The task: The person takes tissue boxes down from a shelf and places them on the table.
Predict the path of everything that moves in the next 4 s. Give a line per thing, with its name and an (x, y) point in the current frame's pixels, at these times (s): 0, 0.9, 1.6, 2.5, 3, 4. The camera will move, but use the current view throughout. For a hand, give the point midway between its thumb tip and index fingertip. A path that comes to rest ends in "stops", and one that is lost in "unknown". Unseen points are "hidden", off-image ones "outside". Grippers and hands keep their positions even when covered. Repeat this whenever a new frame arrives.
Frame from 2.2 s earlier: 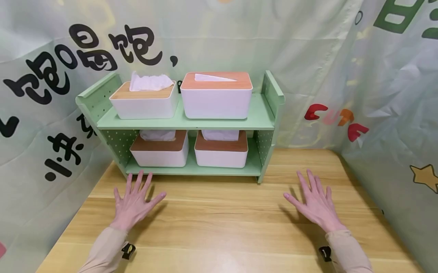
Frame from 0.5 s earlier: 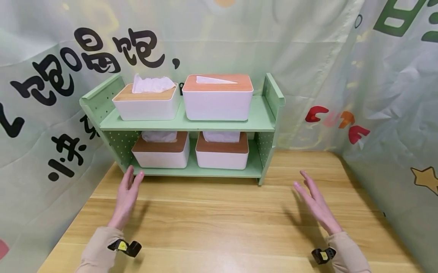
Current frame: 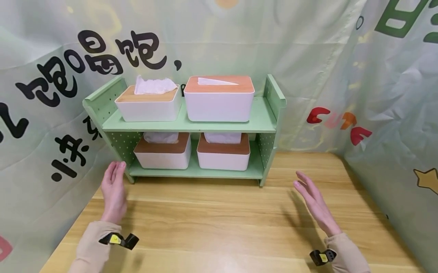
left hand: (118, 162) (104, 125) (105, 120) stops
right hand: (302, 177) (287, 168) (279, 162) (266, 141) (260, 123) (249, 101)

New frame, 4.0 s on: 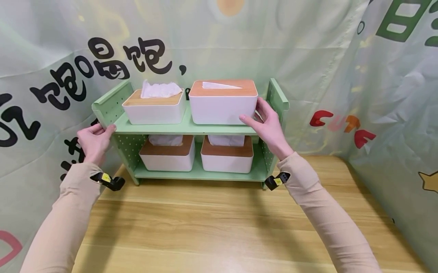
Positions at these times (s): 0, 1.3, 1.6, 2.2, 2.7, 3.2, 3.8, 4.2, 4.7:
right hand: (252, 104) (245, 88) (245, 87) (248, 86) (249, 87) (245, 87) (243, 88) (243, 88) (242, 84)

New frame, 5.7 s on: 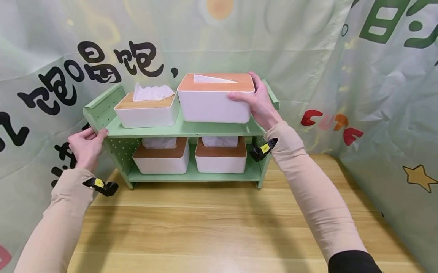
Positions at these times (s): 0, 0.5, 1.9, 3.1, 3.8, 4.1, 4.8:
tall white tissue box with reddish wooden lid: (216, 97) (218, 100) (245, 121) (279, 148) (298, 161) (305, 165) (312, 173)
right hand: (238, 83) (243, 84) (274, 104) (308, 134) (327, 152) (334, 159) (341, 166)

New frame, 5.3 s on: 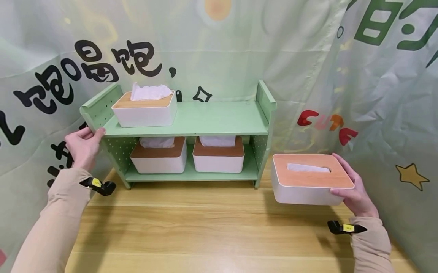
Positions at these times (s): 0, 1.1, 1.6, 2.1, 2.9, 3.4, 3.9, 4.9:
tall white tissue box with reddish wooden lid: (311, 178) (303, 183) (300, 180) (298, 174) (296, 174) (295, 173) (293, 170) (292, 167)
right hand: (337, 173) (325, 177) (321, 174) (319, 168) (318, 171) (317, 164) (314, 161) (311, 158)

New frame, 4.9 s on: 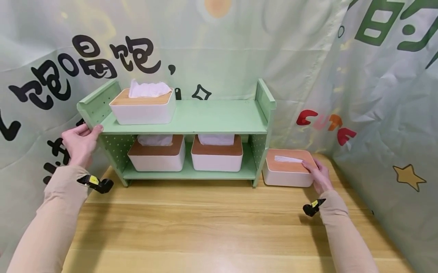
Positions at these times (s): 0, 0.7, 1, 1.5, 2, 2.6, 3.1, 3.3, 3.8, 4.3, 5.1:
right hand: (309, 158) (311, 158) (313, 157) (322, 152) (327, 144) (317, 133) (307, 128) (301, 128) (274, 132) (239, 127) (200, 114)

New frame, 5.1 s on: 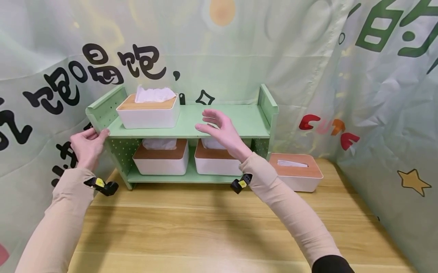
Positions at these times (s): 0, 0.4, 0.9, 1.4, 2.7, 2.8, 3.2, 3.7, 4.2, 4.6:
low white tissue box with light wooden lid: (149, 111) (149, 111) (149, 111) (148, 110) (148, 111) (147, 111) (147, 111) (147, 112) (150, 115) (153, 118)
right hand: (203, 118) (189, 112) (177, 105) (169, 105) (169, 102) (169, 103) (169, 105) (163, 109) (166, 109) (175, 108)

